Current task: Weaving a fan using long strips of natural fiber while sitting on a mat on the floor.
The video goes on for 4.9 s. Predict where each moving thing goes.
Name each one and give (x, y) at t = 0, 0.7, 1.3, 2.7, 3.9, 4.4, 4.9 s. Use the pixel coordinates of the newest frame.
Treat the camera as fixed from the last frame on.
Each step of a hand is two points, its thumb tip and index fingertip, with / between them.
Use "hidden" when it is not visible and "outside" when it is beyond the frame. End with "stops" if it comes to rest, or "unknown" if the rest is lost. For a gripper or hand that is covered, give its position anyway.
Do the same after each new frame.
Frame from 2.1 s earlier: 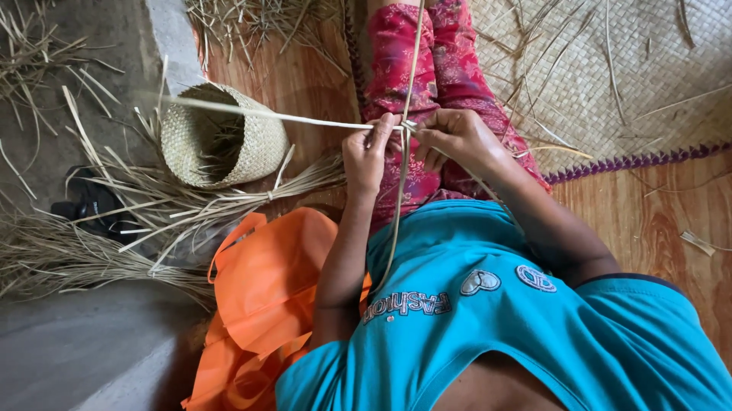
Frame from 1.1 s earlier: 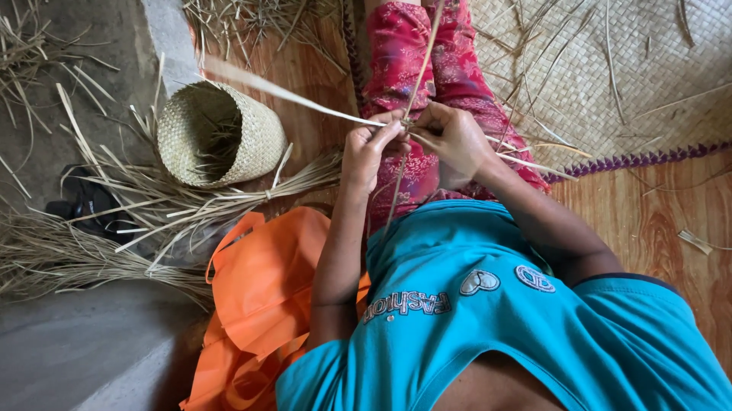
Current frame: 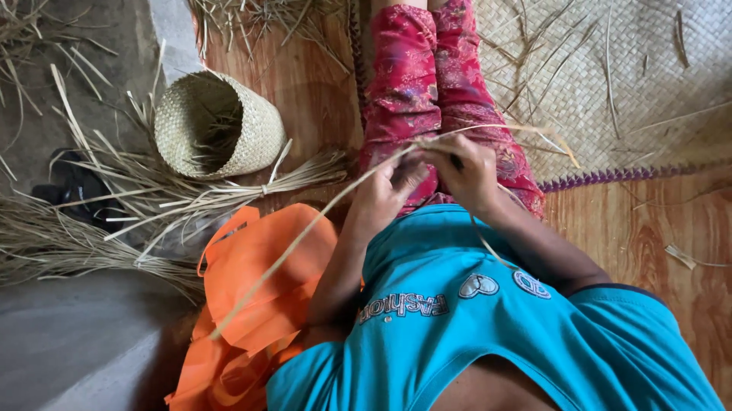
bunch of interwoven fiber strips: (421, 144) (419, 158) (424, 157) (429, 156) (434, 165) stops
left hand: (428, 171)/(424, 147) (441, 176)/(413, 121) (440, 164)/(424, 125) (435, 138)/(437, 118) (361, 149)/(295, 138) (434, 169)/(431, 161) (430, 164)/(428, 163)
right hand: (419, 154)/(423, 146) (434, 165)/(425, 152) (438, 153)/(428, 150) (449, 162)/(448, 163) (442, 165)/(437, 184) (442, 169)/(437, 189) (446, 177)/(440, 190)

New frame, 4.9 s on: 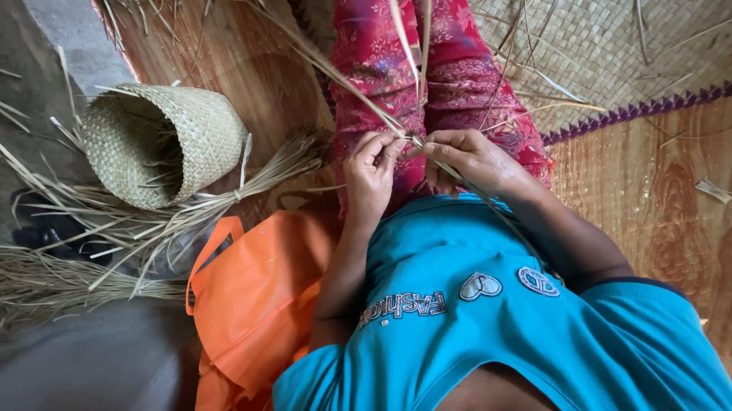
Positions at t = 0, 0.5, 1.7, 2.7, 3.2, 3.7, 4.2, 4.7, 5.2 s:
bunch of interwoven fiber strips: (414, 140) (413, 138) (388, 129) (393, 118) (393, 114) (389, 105) (386, 109) (377, 116) (377, 123)
left hand: (408, 139)/(406, 137) (411, 137)/(410, 132) (386, 132)/(389, 137) (384, 128)/(387, 122) (384, 122)/(386, 111) (374, 111)/(378, 102) (377, 106)/(379, 104) (371, 104)/(378, 113) (374, 110)/(380, 120)
right hand: (429, 150)/(425, 166) (420, 148)/(423, 171) (398, 144)/(402, 114) (412, 98)/(418, 100) (403, 95)/(411, 94) (398, 91)/(407, 88) (392, 99)/(402, 101) (386, 115)/(397, 112) (395, 149)/(392, 150)

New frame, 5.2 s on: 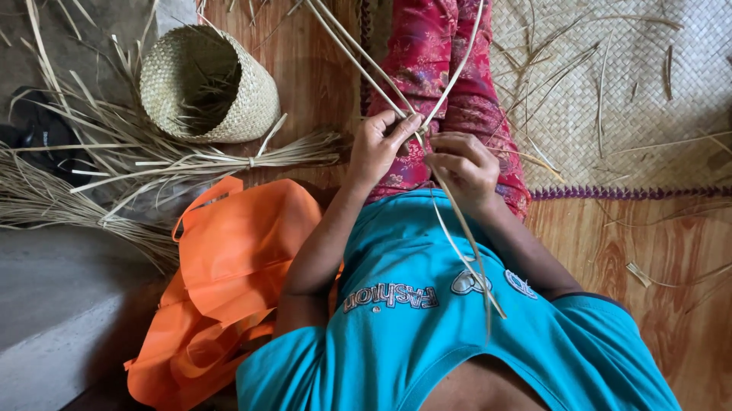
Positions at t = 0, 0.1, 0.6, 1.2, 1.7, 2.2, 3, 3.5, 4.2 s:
bunch of interwoven fiber strips: (420, 131) (419, 131) (421, 132) (429, 128) (429, 133) (432, 134) (431, 135) (432, 137) (438, 140)
left hand: (421, 119)/(419, 132) (423, 120)/(420, 133) (424, 118)/(421, 129) (428, 121)/(424, 137) (416, 136)/(422, 149) (425, 140)/(429, 134) (426, 138)/(428, 127) (433, 141)/(430, 135) (437, 142)/(435, 134)
right hand: (430, 156)/(428, 156) (429, 152)/(431, 146) (424, 148)/(419, 138) (444, 122)/(439, 128) (439, 125)/(443, 125) (444, 126)/(451, 117) (444, 129)/(441, 128) (436, 129)/(450, 106) (450, 129)/(461, 108)

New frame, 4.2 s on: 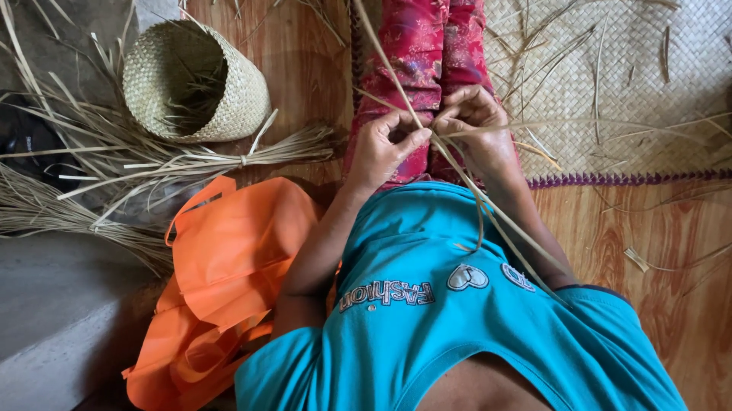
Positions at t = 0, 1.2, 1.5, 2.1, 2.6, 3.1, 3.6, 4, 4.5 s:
bunch of interwoven fiber strips: (431, 134) (428, 134) (427, 138) (427, 132) (426, 134) (415, 140) (423, 135) (419, 134) (426, 137)
left hand: (430, 135)/(428, 127) (425, 135)/(426, 127) (427, 133)/(428, 130) (421, 128)/(408, 116) (449, 156)/(439, 106) (385, 98)/(394, 95) (431, 106)/(439, 117) (418, 111)/(428, 125) (430, 117)/(426, 125)
right hand: (443, 121)/(454, 99) (433, 139)/(437, 127) (431, 142)/(426, 155) (437, 135)/(431, 144) (431, 142)/(425, 133) (419, 151)/(422, 146) (430, 143)/(424, 157) (433, 144)/(431, 152) (420, 158)/(430, 145)

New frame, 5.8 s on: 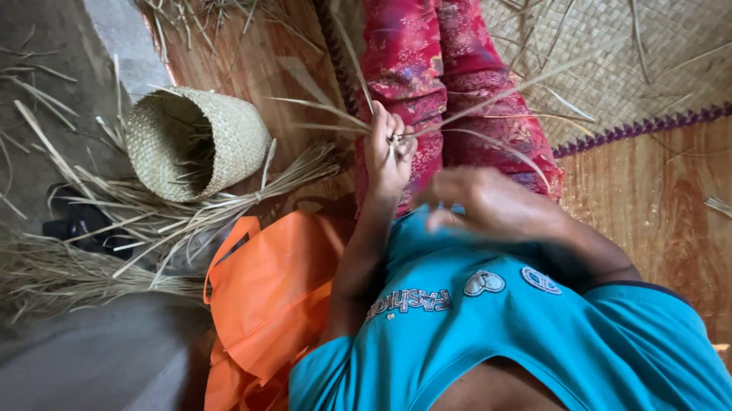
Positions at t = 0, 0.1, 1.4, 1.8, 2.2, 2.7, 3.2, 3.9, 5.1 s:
bunch of interwoven fiber strips: (396, 140) (391, 141) (395, 135) (397, 135) (407, 141) (406, 135) (402, 129) (413, 110) (400, 121)
left hand: (374, 104)/(392, 137) (369, 103)/(385, 136) (371, 112)/(385, 128) (374, 109)/(391, 128) (378, 102)/(401, 127) (386, 97)/(401, 117) (392, 91)/(396, 116) (418, 121)/(404, 118) (411, 95)/(408, 94)
right hand: (427, 221)/(425, 206) (432, 255)/(419, 230) (419, 150)/(410, 133) (425, 148)/(407, 140) (411, 136)/(413, 103) (420, 146)/(408, 144) (411, 136)/(398, 135) (419, 124)/(421, 115) (406, 136)/(401, 119)

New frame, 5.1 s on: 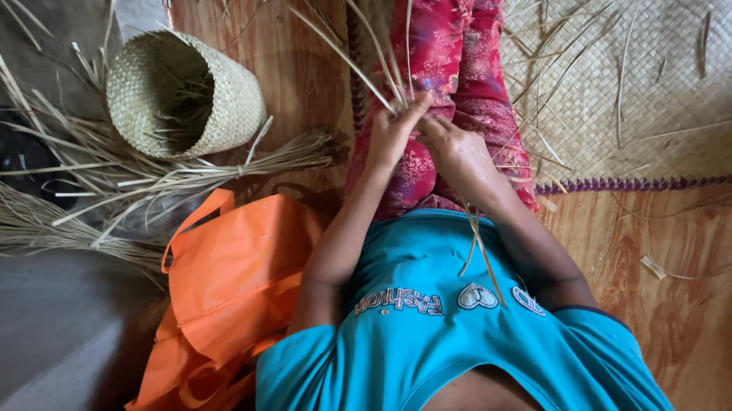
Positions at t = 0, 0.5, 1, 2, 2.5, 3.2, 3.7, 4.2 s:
bunch of interwoven fiber strips: (416, 123) (401, 124) (419, 138) (418, 129) (414, 130) (413, 134) (413, 134) (407, 137)
left hand: (434, 102)/(426, 102) (376, 80)/(399, 109) (408, 99)/(419, 128) (407, 149)/(403, 142) (414, 132)/(409, 132) (414, 135)/(408, 133) (412, 134)/(407, 135) (402, 134)/(403, 133)
right hand: (421, 139)/(420, 122) (464, 177)/(465, 158) (425, 139)/(426, 156) (418, 140)/(418, 139) (414, 144)/(417, 144) (414, 145)/(415, 141) (414, 145)/(415, 138) (421, 143)/(414, 154)

